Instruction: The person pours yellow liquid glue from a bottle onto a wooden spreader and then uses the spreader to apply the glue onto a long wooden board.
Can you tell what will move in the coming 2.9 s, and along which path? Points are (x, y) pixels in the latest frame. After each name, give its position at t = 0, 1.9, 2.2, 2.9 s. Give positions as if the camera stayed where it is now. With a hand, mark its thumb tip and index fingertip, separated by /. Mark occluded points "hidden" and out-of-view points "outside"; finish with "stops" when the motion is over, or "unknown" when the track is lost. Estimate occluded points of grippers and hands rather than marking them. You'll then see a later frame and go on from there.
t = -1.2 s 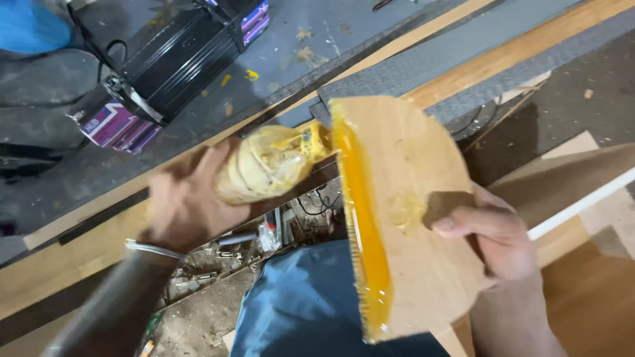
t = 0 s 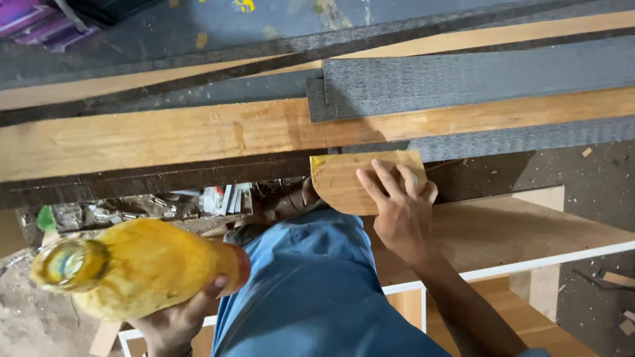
plastic bottle of yellow glue: (149, 268) (186, 254) (192, 241) (217, 240)
rounded wooden glue spreader: (365, 181) (369, 210) (426, 179) (424, 170)
left hand: (203, 272)/(194, 276) (202, 254)/(243, 256) (238, 257)/(195, 228) (260, 255)/(222, 217)
right hand: (389, 204)/(359, 173) (404, 233)/(370, 201) (455, 206)/(427, 170) (457, 193)/(425, 160)

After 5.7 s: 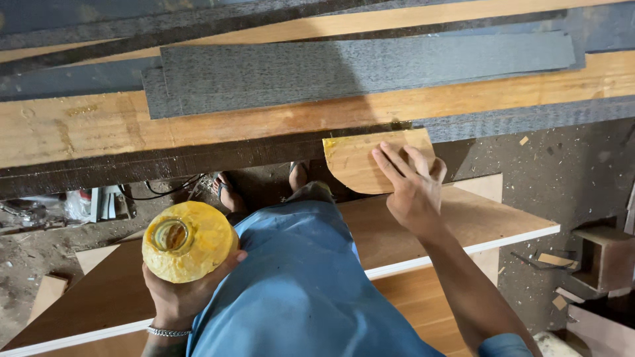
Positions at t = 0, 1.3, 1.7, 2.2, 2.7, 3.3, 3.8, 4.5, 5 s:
plastic bottle of yellow glue: (190, 244) (231, 228) (235, 225) (249, 212) (387, 81) outside outside stops
rounded wooden glue spreader: (377, 161) (429, 145) (433, 147) (434, 173) (509, 250) (595, 185) (625, 165) (616, 165) (603, 143)
left hand: (230, 254)/(159, 241) (275, 243)/(232, 223) (279, 240)/(237, 218) (288, 233)/(243, 210) (416, 166)/(394, 73) outside (496, 142)/(501, 105) (471, 143)/(481, 125) (477, 144)/(482, 126)
right hand: (404, 185)/(375, 151) (455, 176)/(430, 137) (458, 178)/(432, 140) (463, 188)/(432, 166) (489, 274)/(486, 250) (576, 218)/(563, 200) (617, 174)/(607, 158) (608, 184)/(603, 157) (601, 163)/(605, 143)

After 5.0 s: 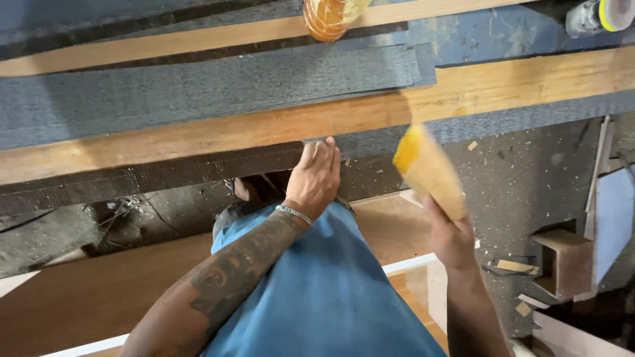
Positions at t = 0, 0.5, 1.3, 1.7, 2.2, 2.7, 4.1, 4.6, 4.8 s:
rounded wooden glue spreader: (430, 171) (401, 162) (394, 154) (404, 156) (402, 172) (382, 189) (329, 169) (331, 174) (342, 205)
left hand: (330, 168)/(337, 148) (327, 169)/(337, 151) (324, 169)/(335, 152) (325, 168)/(336, 151) (325, 168)/(335, 150) (302, 187)/(311, 163) (198, 248)/(197, 242) (197, 244)/(195, 239) (212, 231)/(211, 221)
right hand: (428, 193)/(433, 170) (421, 178)/(400, 156) (415, 179)/(393, 147) (432, 178)/(402, 147) (435, 187)/(400, 167) (399, 203)/(387, 178) (358, 190)/(327, 159) (367, 198)/(328, 165) (381, 218)/(344, 194)

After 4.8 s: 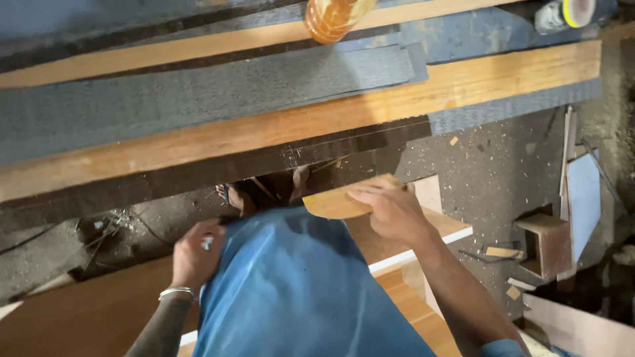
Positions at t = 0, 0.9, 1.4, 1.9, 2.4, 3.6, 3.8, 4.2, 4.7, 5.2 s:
rounded wooden glue spreader: (349, 198) (443, 135) (442, 136) (451, 133) (494, 146) (503, 123) (492, 123) (519, 169) outside (614, 129)
left hand: (222, 234)/(219, 225) (374, 155)/(389, 105) (370, 154)/(387, 102) (369, 155)/(386, 99) (379, 156)/(403, 117) (410, 143)/(450, 92) (410, 142)/(451, 90) (418, 140)/(449, 109) (439, 152)/(449, 123) (473, 138)/(483, 107)
right hand: (387, 208)/(350, 187) (460, 153)/(444, 131) (459, 156)/(444, 132) (469, 147)/(449, 125) (511, 163)/(495, 139) (527, 142)/(502, 115) (517, 142)/(491, 116) (529, 175)/(508, 170) outside (610, 157)/(603, 126)

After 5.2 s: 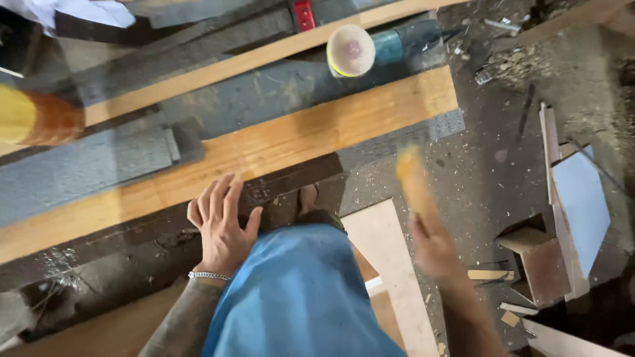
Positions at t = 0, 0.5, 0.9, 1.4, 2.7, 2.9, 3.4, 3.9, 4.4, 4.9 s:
rounded wooden glue spreader: (417, 188) (363, 168) (358, 164) (367, 169) (475, 213) (476, 206) (481, 176) (486, 167) (485, 166) (387, 169)
left hand: (262, 209)/(245, 181) (290, 193)/(278, 147) (294, 198)/(288, 150) (289, 192)/(292, 146) (344, 200)/(353, 177) (382, 172)/(387, 153) (393, 148)/(400, 140) (392, 137)/(400, 130) (380, 132)/(396, 128) (272, 233)/(272, 225)
right hand: (417, 223)/(403, 185) (382, 183)/(357, 165) (376, 179)/(352, 160) (389, 187)/(361, 165) (464, 234)/(465, 227) (468, 221)/(471, 214) (478, 196)/(475, 192) (481, 189)/(479, 181) (489, 181)/(484, 156) (393, 180)/(385, 166)

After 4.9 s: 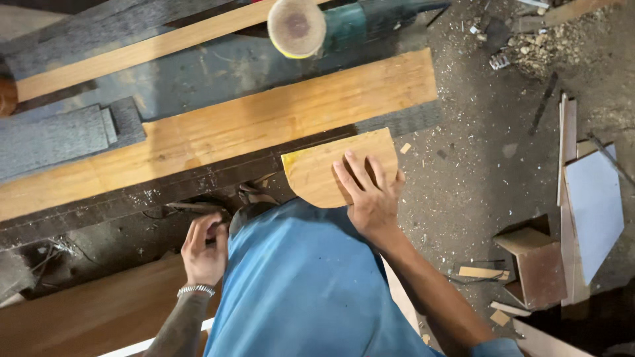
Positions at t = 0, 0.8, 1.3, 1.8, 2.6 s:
rounded wooden glue spreader: (339, 168) (332, 157) (351, 193) (493, 177) (392, 142)
left hand: (220, 226)/(220, 218) (219, 251)/(221, 242) (101, 216)/(76, 228) (171, 169)/(157, 169) (219, 275)/(218, 270)
right hand: (346, 180)/(337, 163) (344, 176)/(329, 156) (387, 197)/(359, 183) (490, 207)/(459, 166) (390, 154)/(386, 132)

